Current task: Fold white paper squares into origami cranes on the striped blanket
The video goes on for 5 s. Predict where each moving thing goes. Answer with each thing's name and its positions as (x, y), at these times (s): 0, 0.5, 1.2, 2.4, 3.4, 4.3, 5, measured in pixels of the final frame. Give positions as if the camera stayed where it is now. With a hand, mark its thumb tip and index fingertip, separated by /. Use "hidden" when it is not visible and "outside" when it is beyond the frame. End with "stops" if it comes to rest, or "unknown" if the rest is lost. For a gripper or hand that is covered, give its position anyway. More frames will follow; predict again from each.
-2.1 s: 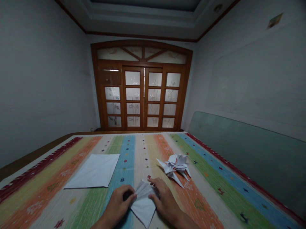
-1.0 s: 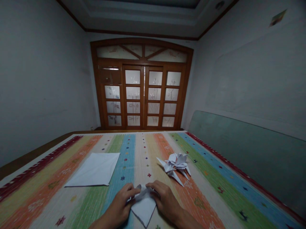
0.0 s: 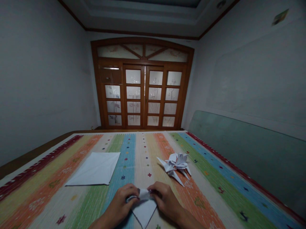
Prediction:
partly folded white paper crane: (144, 207) (142, 209) (142, 210) (143, 213) (143, 216) (141, 210) (144, 217)
left hand: (138, 198)/(140, 202) (140, 195)/(140, 202) (137, 195)/(141, 190) (139, 205)/(144, 195) (138, 193)/(136, 202) (134, 191)/(135, 192) (138, 205)/(138, 204)
right hand: (154, 196)/(147, 193) (150, 202)/(145, 196) (151, 202)/(144, 195) (151, 203)/(149, 199) (150, 201)/(149, 202) (150, 200)/(143, 198) (151, 204)/(146, 201)

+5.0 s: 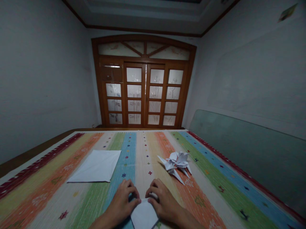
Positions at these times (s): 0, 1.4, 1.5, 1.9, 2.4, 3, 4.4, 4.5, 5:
partly folded white paper crane: (144, 214) (146, 203) (146, 203) (146, 193) (142, 187) (141, 185) (140, 189) (140, 189) (141, 191)
left hand: (139, 202)/(139, 201) (139, 191)/(141, 192) (140, 191)/(140, 194) (143, 196)/(142, 184) (140, 192)/(141, 195) (128, 194)/(139, 186) (135, 198)/(142, 190) stops
right hand: (151, 201)/(146, 199) (150, 187)/(150, 190) (150, 186)/(150, 190) (153, 183)/(154, 187) (152, 186)/(152, 189) (154, 190)/(149, 181) (148, 194)/(144, 196) (148, 194)/(144, 197) (149, 193)/(144, 194)

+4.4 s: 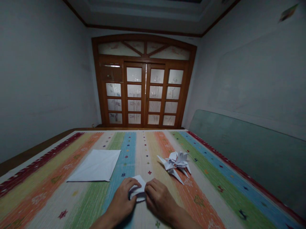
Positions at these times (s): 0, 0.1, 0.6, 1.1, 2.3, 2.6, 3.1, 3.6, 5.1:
left hand: (134, 197)/(141, 189) (133, 198)/(141, 188) (134, 197)/(143, 189) (136, 196)/(141, 187) (138, 199)/(141, 188) (135, 195)/(138, 189) (137, 195)/(139, 190) (139, 198)/(139, 194) (140, 193)/(144, 187)
right hand: (148, 193)/(144, 196) (147, 193)/(143, 196) (148, 192)/(143, 193) (151, 189)/(146, 189) (153, 188)/(147, 187) (153, 187)/(147, 186) (153, 187)/(147, 186) (151, 190)/(146, 188) (147, 189)/(146, 188)

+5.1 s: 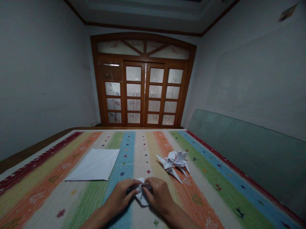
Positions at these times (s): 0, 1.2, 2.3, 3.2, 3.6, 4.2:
left hand: (138, 192)/(143, 186) (138, 190)/(139, 193) (141, 192)/(141, 189) (138, 191)/(143, 188) (132, 193)/(140, 190) (135, 195)/(140, 192)
right hand: (146, 188)/(144, 187) (146, 187)/(142, 186) (146, 194)/(142, 189) (145, 194)/(142, 188) (150, 193)/(147, 181) (149, 192)/(145, 194)

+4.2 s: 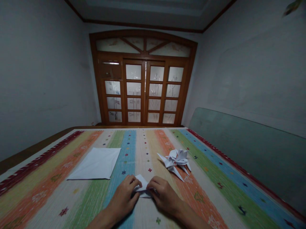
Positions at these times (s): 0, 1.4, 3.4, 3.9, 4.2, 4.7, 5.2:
partly folded white paper crane: (142, 186) (142, 187) (143, 186) (142, 186) (143, 186) (144, 191) (144, 195)
left hand: (137, 193)/(142, 190) (136, 191)/(143, 187) (137, 197)/(139, 196) (136, 190)/(138, 193) (137, 192)/(139, 195) (136, 188)/(138, 194) (136, 189)/(140, 192)
right hand: (151, 191)/(146, 192) (149, 192)/(142, 185) unknown

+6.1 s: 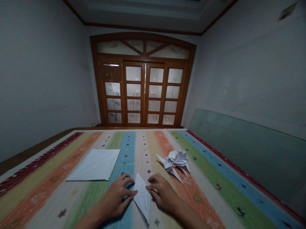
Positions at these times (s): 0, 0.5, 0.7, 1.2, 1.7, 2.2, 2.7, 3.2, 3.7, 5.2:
partly folded white paper crane: (142, 196) (143, 196) (142, 196) (142, 195) (142, 186) (140, 188) (142, 193) (146, 188) (141, 181) (142, 188)
left hand: (132, 195)/(139, 197) (134, 199)/(140, 194) (135, 199)/(139, 194) (134, 192)/(140, 194) (138, 187)/(140, 179) (135, 185)/(134, 183) (137, 190)/(140, 181) (137, 203)/(143, 185) (139, 185)/(142, 183) (142, 185)/(141, 184)
right hand: (150, 191)/(144, 191) (152, 196)/(142, 191) (152, 194)/(143, 190) (151, 191)/(144, 191) (150, 181)/(146, 186) (148, 183)/(146, 185) (148, 185)/(148, 184) (152, 185)/(147, 187) (146, 181)/(144, 183) (144, 187)/(146, 174)

